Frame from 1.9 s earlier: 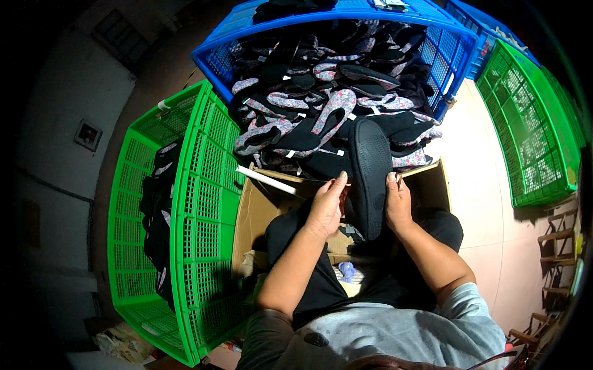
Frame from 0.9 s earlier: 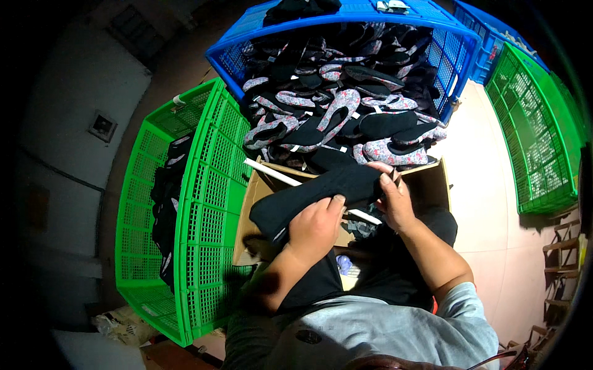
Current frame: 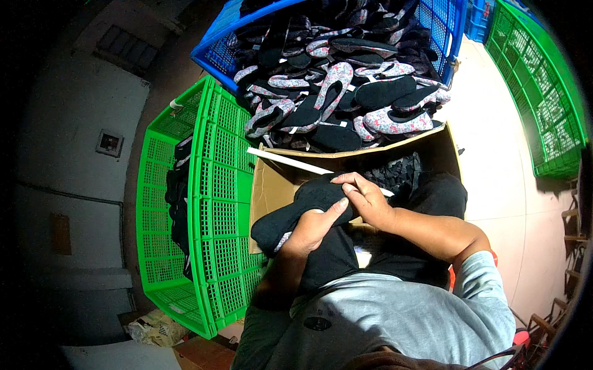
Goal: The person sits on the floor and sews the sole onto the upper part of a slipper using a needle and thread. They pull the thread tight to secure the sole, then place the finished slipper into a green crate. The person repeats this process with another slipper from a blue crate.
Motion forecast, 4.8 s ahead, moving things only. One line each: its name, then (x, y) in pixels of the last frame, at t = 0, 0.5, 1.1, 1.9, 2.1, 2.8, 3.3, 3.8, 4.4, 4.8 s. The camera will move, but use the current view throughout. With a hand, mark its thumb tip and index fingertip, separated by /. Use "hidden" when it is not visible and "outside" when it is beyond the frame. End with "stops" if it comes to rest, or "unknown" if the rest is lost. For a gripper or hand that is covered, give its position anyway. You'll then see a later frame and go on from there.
black slipper: (301, 211) (309, 193) (321, 160) (331, 184) (338, 223) (154, 246) hidden hidden hidden hidden
small dark thread snips: (368, 161) (356, 169) hidden hidden hidden (381, 170) (350, 130) (345, 154) (359, 151) (352, 153)
left hand: (340, 200)/(348, 197) (273, 190)/(295, 167) (293, 162)/(307, 153) (280, 200)/(262, 190) (297, 231)/(289, 211) (185, 266)/(185, 259) (243, 195)/(241, 190) (283, 137)/(268, 133) (274, 136)/(257, 138) (279, 138)/(259, 132)
right hand: (345, 186)/(336, 181) (345, 176)/(329, 163) (353, 186)/(334, 180) (359, 183)/(347, 180) (374, 207)/(363, 205) (369, 180)/(367, 181) (337, 136)/(324, 136) (344, 153)/(336, 151) (350, 155)/(346, 152) (345, 158)/(340, 155)

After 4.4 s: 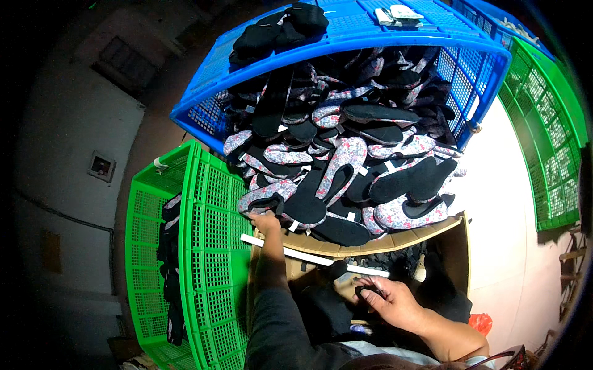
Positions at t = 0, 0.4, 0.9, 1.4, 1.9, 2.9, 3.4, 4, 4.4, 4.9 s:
floral slipper with black sole: (267, 196) (267, 195) (264, 205) (259, 199) (252, 171) (289, 229) (291, 227) (287, 237) (301, 333) (321, 358)
floral slipper with black sole: (305, 202) (305, 202) (305, 202) (299, 211) (306, 211) (313, 192) stops
small dark thread snips: (372, 288) (365, 288) (361, 289) (361, 290) (363, 300) (364, 295) (358, 299) (361, 290) (359, 292) (344, 324)
left hand: (270, 211)/(251, 212) (275, 212)/(254, 205) (263, 212)/(263, 219) (270, 209)/(268, 216) (276, 195)/(268, 185) (315, 217)/(305, 201) (321, 241)/(312, 232) (307, 241)/(299, 239) (305, 319)/(300, 312) (339, 355)/(329, 352)
right hand: (362, 295)/(358, 285) (357, 297)/(351, 288) (353, 297)/(348, 289) (355, 299)/(350, 289) (355, 307)/(347, 297) (353, 304)/(346, 296) (349, 307)/(341, 299) (355, 297)/(349, 291) (350, 304)/(345, 294) (336, 336)/(334, 324)

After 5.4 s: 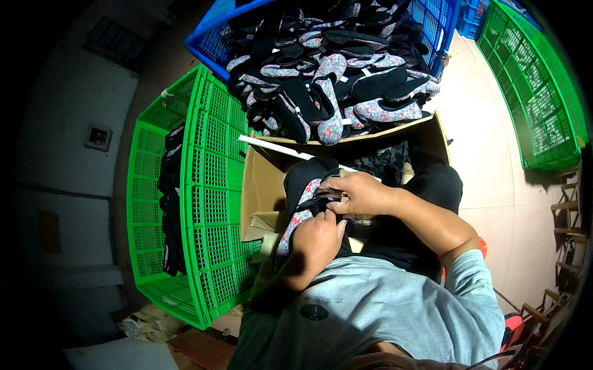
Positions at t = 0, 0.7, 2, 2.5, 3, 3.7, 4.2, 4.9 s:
floral slipper with black sole: (302, 217) (307, 228) stops
small dark thread snips: (328, 194) (331, 170) (342, 197) (337, 206) (333, 206) (333, 204) (333, 204) (337, 210)
left hand: (343, 223)/(330, 217) (297, 204)/(297, 197) (312, 186)/(302, 194) (314, 184)/(306, 193) (318, 184)/(309, 193) (319, 184)/(309, 193) (318, 183)/(311, 191) (285, 191)/(284, 186)
right hand: (333, 208)/(323, 190) (320, 182)/(323, 187) (336, 183)/(338, 191) (328, 195)/(331, 202) (324, 191)/(327, 201) (323, 190)/(327, 200) (322, 189)/(326, 198) (326, 194)/(329, 203)

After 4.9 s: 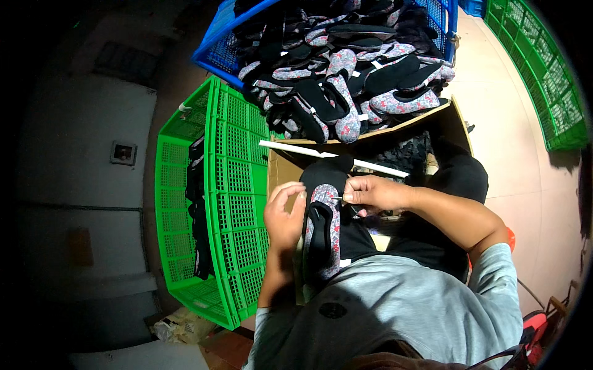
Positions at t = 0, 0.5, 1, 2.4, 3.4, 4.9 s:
floral slipper with black sole: (322, 233) (327, 235) (330, 238) (334, 238) (331, 224) (331, 223)
small dark thread snips: (356, 210) (340, 197) (338, 196) (346, 190) (343, 199) (360, 221)
left hand: (302, 195)/(302, 190) (322, 215)/(308, 204) (324, 213)/(319, 199) (340, 218)/(338, 214) (334, 221)/(330, 218) (338, 230)/(336, 223)
right hand: (343, 195)/(347, 203) (334, 213)/(334, 193) (340, 206)/(333, 187) (348, 205)/(342, 191) (350, 198)/(346, 198) (349, 214)/(354, 210)

